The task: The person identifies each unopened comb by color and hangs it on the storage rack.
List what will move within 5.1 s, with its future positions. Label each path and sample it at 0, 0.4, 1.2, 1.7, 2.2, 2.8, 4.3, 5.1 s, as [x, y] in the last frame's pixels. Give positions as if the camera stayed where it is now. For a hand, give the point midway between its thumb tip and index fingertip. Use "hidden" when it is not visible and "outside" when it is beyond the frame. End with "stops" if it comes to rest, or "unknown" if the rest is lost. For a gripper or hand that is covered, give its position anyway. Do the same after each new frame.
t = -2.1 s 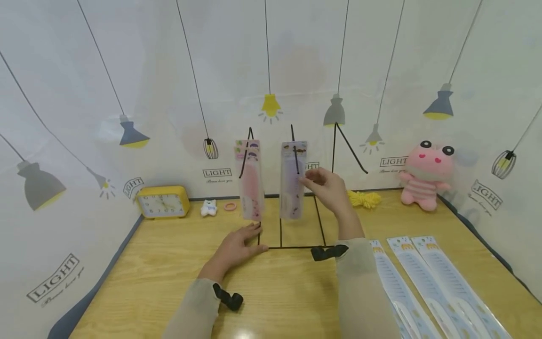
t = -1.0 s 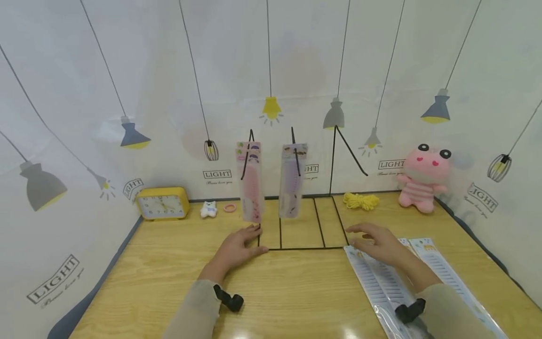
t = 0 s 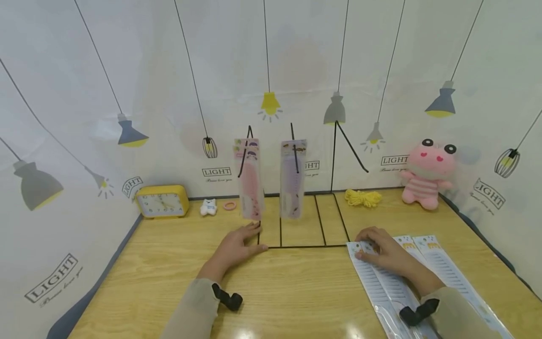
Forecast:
blue comb in clear packaging: [376, 289] [376, 288] [374, 286] [343, 278] [344, 272] [348, 269] [370, 213] [364, 212]
right hand: [353, 243] [356, 241] [362, 231] [362, 225] [361, 225] [367, 220] [374, 172] [368, 173]

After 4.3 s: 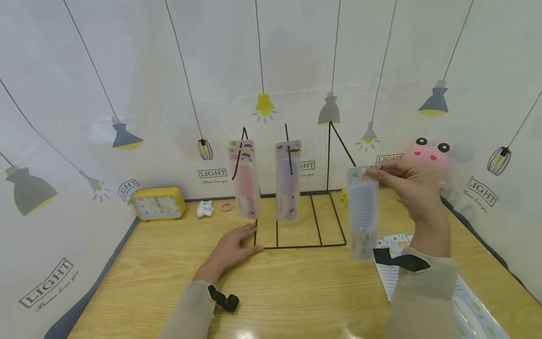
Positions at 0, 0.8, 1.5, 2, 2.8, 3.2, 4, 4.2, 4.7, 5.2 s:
blue comb in clear packaging: [362, 213] [357, 212] [353, 207] [340, 192] [339, 182] [339, 179] [339, 177] stops
right hand: [367, 172] [361, 173] [357, 168] [347, 169] [342, 171] [344, 170] [346, 169] [347, 167] [355, 168] [362, 210]

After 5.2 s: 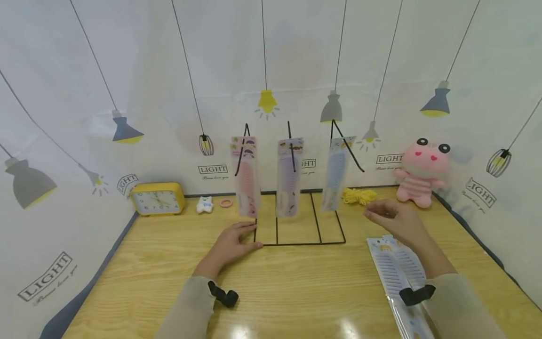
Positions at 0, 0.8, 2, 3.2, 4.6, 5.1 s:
blue comb in clear packaging: [396, 285] [396, 285] [396, 285] [391, 290] [370, 209] [363, 212]
right hand: [363, 209] [366, 234] [373, 230] [371, 231] [394, 159] [372, 163]

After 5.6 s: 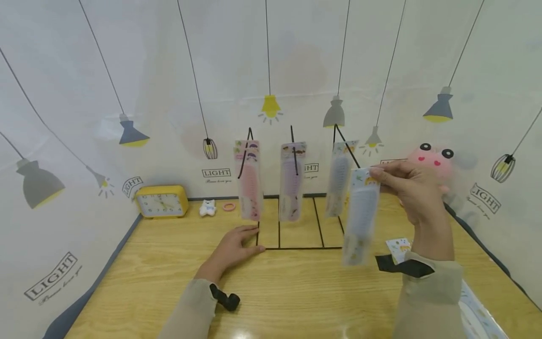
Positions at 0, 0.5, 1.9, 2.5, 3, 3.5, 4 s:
blue comb in clear packaging: [362, 217] [363, 218] [347, 204] [347, 194] [345, 187] [343, 183] [343, 183]
right hand: [369, 171] [368, 172] [359, 175] [354, 191] [348, 180] [349, 176] [350, 175]

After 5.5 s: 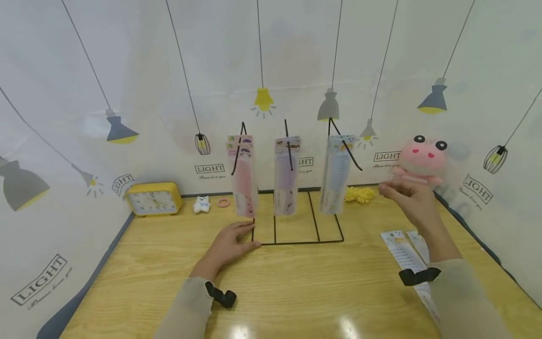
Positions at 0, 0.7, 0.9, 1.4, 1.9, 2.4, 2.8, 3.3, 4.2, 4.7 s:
blue comb in clear packaging: [415, 268] [415, 268] [415, 268] [415, 268] [420, 277] [418, 276] [417, 276] [417, 276] [371, 223] [364, 221]
right hand: [375, 187] [389, 221] [390, 222] [394, 224] [390, 226] [390, 227] [389, 227] [389, 227] [374, 161] [363, 166]

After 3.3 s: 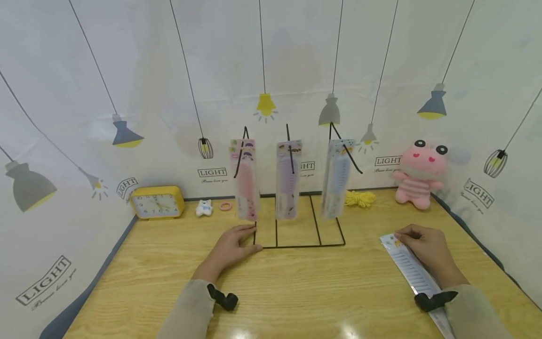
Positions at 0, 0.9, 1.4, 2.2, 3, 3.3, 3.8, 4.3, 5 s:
blue comb in clear packaging: [419, 280] [371, 224] [364, 222] [363, 218] [343, 200] [342, 198] [341, 194] [340, 188] [341, 186]
right hand: [391, 230] [374, 164] [364, 168] [362, 168] [355, 161] stops

